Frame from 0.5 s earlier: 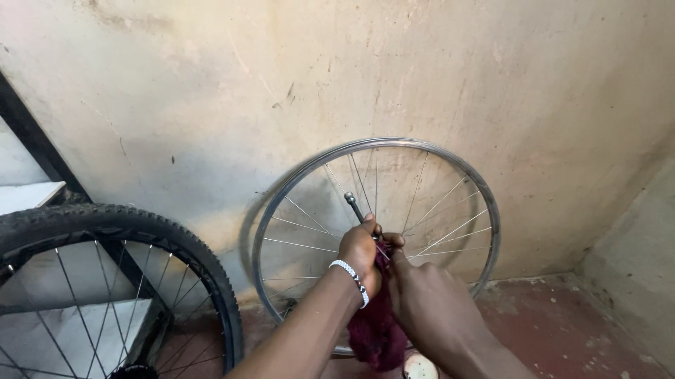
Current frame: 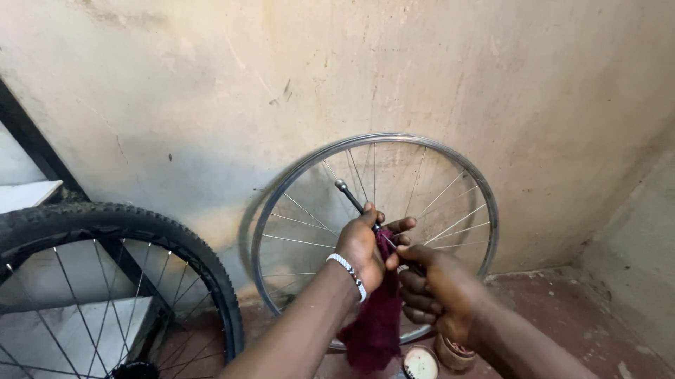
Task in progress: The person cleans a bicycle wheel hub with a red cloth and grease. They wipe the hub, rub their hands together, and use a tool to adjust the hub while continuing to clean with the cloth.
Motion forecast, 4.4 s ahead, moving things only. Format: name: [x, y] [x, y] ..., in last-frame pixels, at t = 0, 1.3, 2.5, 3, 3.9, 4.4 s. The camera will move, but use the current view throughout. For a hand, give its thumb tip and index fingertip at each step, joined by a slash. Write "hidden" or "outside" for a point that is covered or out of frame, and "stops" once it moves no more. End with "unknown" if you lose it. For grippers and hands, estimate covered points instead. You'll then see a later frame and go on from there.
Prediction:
black metal wheel axle: [361, 210] [363, 226] [365, 229] [339, 228] [337, 224] [338, 223]
dark red cloth: [377, 314] [393, 317] [374, 323] [375, 317] [368, 315] [360, 296]
black-handled screwdriver: [407, 260] [399, 256] [408, 267] [395, 262] [400, 248] [399, 263]
left hand: [364, 204]/[378, 218] [365, 220]/[379, 227] [369, 225]/[382, 235] [357, 226]/[362, 223] [343, 216]/[362, 216] [349, 218]/[367, 215]
right hand: [407, 250]/[393, 267] [400, 264]/[401, 261] [404, 254]/[404, 268] [392, 273]/[407, 278] [396, 256]/[419, 265] [409, 249]/[403, 279]

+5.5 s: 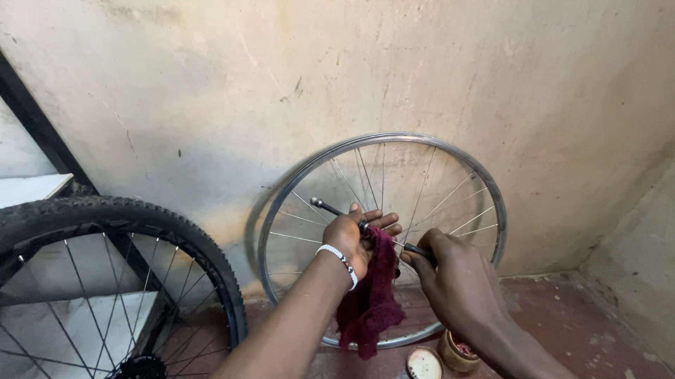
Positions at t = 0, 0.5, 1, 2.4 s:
black metal wheel axle: [344, 216] [350, 212] [351, 234] [390, 251]
dark red cloth: [373, 297] [373, 303] [386, 323] [404, 308]
black-handled screwdriver: [411, 248] [417, 250] [398, 270] [440, 249]
left hand: [350, 208]/[375, 213] [356, 209]/[381, 212] [340, 218]/[338, 203] [396, 256]/[403, 248]
right hand: [407, 258]/[424, 266] [408, 247]/[415, 267] [384, 278]/[387, 297] [427, 249]/[418, 259]

